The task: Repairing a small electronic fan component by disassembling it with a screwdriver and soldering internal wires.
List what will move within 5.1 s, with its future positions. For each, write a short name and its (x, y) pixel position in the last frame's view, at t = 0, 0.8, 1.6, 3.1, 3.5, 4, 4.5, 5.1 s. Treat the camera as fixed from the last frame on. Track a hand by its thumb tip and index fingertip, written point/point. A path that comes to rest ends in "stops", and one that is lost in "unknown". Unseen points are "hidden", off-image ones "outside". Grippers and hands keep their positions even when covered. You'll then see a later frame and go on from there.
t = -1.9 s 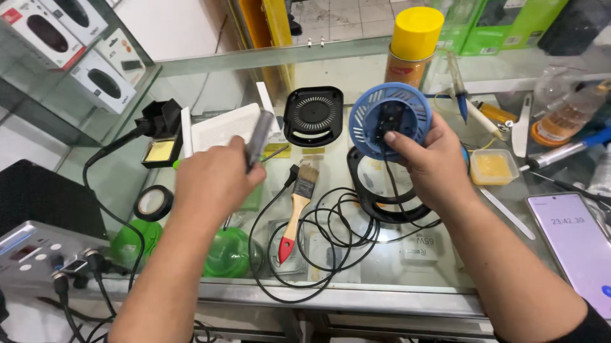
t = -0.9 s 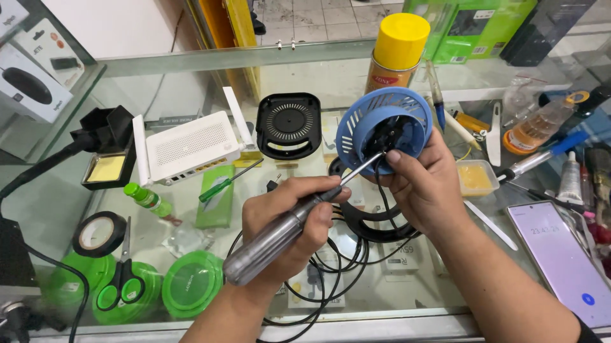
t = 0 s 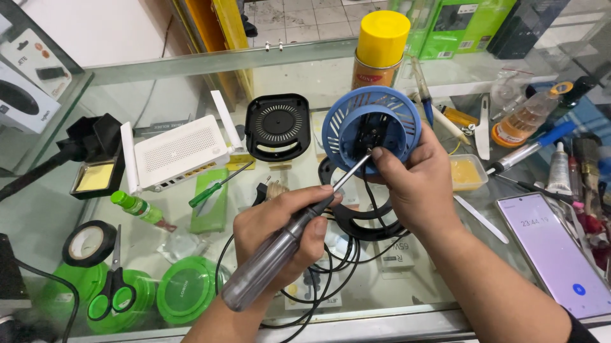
blue round slotted plastic housing: (371, 133) (392, 125) (404, 116) (395, 119) (395, 118) (384, 124) stops
large screwdriver with gray translucent handle: (297, 227) (337, 241) (338, 208) (330, 204) (331, 206) (324, 207) stops
left hand: (321, 217)/(328, 191) (296, 263)/(363, 210) (328, 212)/(355, 203) (335, 212)/(330, 178) (337, 213)/(331, 215) (337, 213)/(326, 218) (325, 203)/(336, 225) (324, 206)/(332, 223)
right hand: (376, 150)/(386, 125) (389, 146)/(413, 137) (400, 136)/(420, 131) (394, 142)/(417, 144) (394, 143)/(415, 138) (386, 151)/(401, 142) stops

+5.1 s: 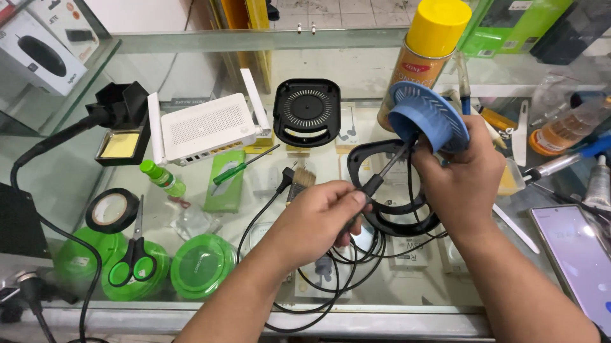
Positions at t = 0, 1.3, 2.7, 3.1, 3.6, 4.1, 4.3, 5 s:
blue round slotted plastic housing: (429, 117) (428, 109) (373, 161) (374, 169) (373, 172) (375, 162) (366, 159) (444, 100)
large screwdriver with gray translucent handle: (363, 195) (357, 197) (323, 168) (318, 174) (316, 175) (323, 170) (314, 167) (371, 181)
left hand: (363, 196)/(368, 214) (354, 203)/(377, 162) (369, 184)/(329, 143) (372, 190)/(322, 150) (374, 191)/(320, 154) (371, 186)/(333, 142) (365, 181)/(318, 138) (366, 187)/(375, 171)
right hand: (425, 146)/(446, 141) (479, 121)/(453, 106) (414, 159)/(393, 156) (419, 174)/(399, 158) (419, 179)/(397, 173) (419, 163)/(396, 154) (406, 173)/(384, 160) (475, 115)/(462, 99)

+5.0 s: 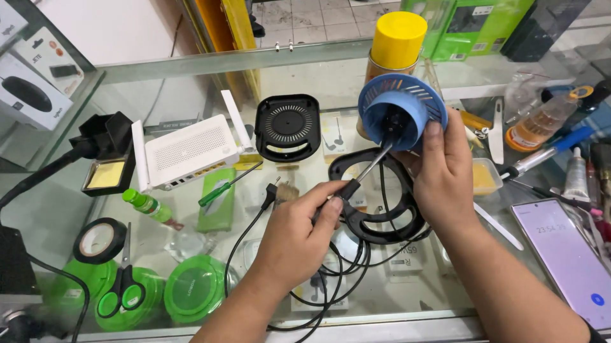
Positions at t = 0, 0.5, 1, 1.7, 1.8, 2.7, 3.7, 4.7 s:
blue round slotted plastic housing: (402, 112) (400, 112) (412, 107) (401, 112) (401, 113) (334, 240) (327, 246) (341, 238)
large screwdriver with gray translucent handle: (342, 195) (336, 192) (339, 195) (339, 195) (339, 195) (275, 133) (319, 168) (356, 156)
left hand: (337, 202)/(346, 184) (331, 198)/(339, 182) (327, 199)/(344, 186) (329, 197)/(345, 187) (329, 198)/(344, 185) (319, 169)/(295, 98) (332, 184)/(320, 159) (383, 151)/(375, 125)
right hand: (433, 124)/(422, 109) (432, 125)/(419, 111) (448, 119)/(435, 108) (436, 123)/(422, 118) (435, 123)/(421, 115) (351, 209)/(339, 197) (343, 266)/(320, 216) (343, 265)/(328, 208)

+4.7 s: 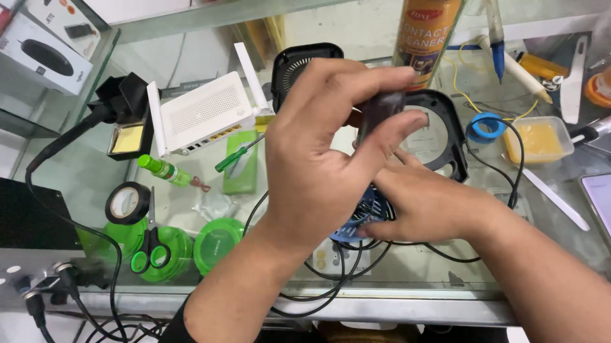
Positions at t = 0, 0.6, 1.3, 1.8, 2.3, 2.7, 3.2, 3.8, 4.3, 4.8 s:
blue round slotted plastic housing: (363, 210) hidden hidden (372, 205) (352, 212) (363, 210) (351, 209) (345, 205) (348, 202) (358, 145)
large screwdriver with gray translucent handle: (378, 119) (375, 149) (377, 156) (368, 127) (365, 116) (375, 165) (360, 137) (269, 91) (255, 153) (258, 166)
left hand: (415, 112)/(406, 75) (430, 137)/(431, 120) (446, 186)/(427, 122) (374, 124)/(398, 110) (377, 119)/(390, 110) (377, 119)/(413, 147) (349, 67)/(392, 103) unknown
right hand: (364, 238)/(350, 176) (347, 228)/(331, 167) (340, 203)/(317, 181) (352, 226)/(337, 168) (349, 237)/(347, 196) (351, 234)/(367, 200) (349, 237)/(340, 175) (350, 238)/(340, 177) (357, 238)/(334, 176) (345, 186)/(371, 117)

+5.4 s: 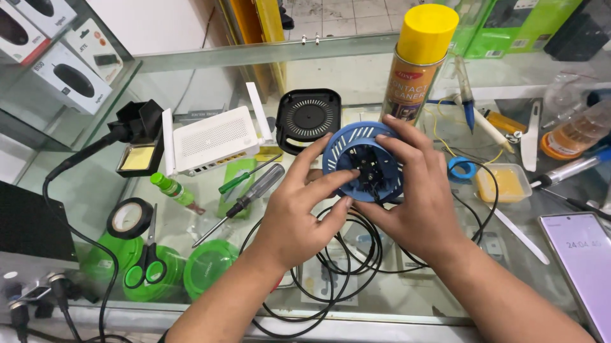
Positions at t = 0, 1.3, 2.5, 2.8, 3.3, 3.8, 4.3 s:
blue round slotted plastic housing: (366, 162) (362, 169) (352, 242) stops
white test probe on yellow wire: (489, 127) (489, 127) (489, 127) (490, 123) (493, 115) (497, 101) (277, 151)
clear blue-tipped test probe on yellow wire: (464, 92) (464, 92) (464, 92) (464, 92) (450, 108) (430, 130) (422, 119)
left hand: (347, 198)/(355, 174) (325, 179)/(325, 151) (303, 154)/(304, 151) (306, 160)/(305, 156) (300, 160)/(302, 167) (370, 199)/(381, 154) (282, 170)/(277, 135)
right hand: (352, 196)/(380, 140) (347, 202)/(365, 142) (508, 128)/(519, 116) (452, 109)/(481, 99) (490, 109)/(492, 102) (436, 142)/(418, 130) (405, 121)/(411, 89)

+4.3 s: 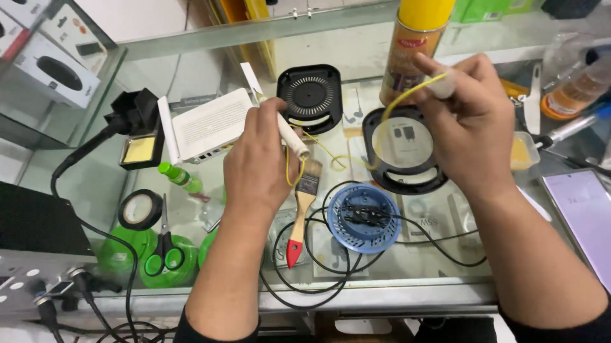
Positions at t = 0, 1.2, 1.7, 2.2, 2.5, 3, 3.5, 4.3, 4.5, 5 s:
white test probe on yellow wire: (284, 129) (335, 138) (341, 150) (346, 158) (341, 157) (342, 159) (341, 160) (340, 161) (336, 159) (304, 175)
clear blue-tipped test probe on yellow wire: (434, 84) (461, 78) (443, 80) (425, 87) (423, 97) (423, 100) (418, 93) (417, 103) (419, 100) (411, 104)
black power plug with cord: hidden (363, 115) (367, 136) (369, 148) (365, 148) (364, 150) (365, 155) (364, 155) (362, 155) (359, 161)
left hand: (291, 147)/(285, 112) (357, 124)/(352, 125) (349, 139)/(358, 142) (352, 150)/(359, 153) (347, 149)/(355, 149) (348, 154)/(357, 151) (346, 158)/(356, 156) (344, 158)/(355, 153) (343, 158)/(353, 153) (334, 160)/(345, 136)
right hand: (417, 88)/(423, 53) (427, 84)/(415, 91) (414, 98)/(397, 111) (397, 114)/(389, 121) (386, 135)/(385, 124) (383, 140)/(383, 129) (384, 136)/(380, 129) (379, 145)/(375, 138) (381, 144)/(376, 139) (384, 148)/(380, 149)

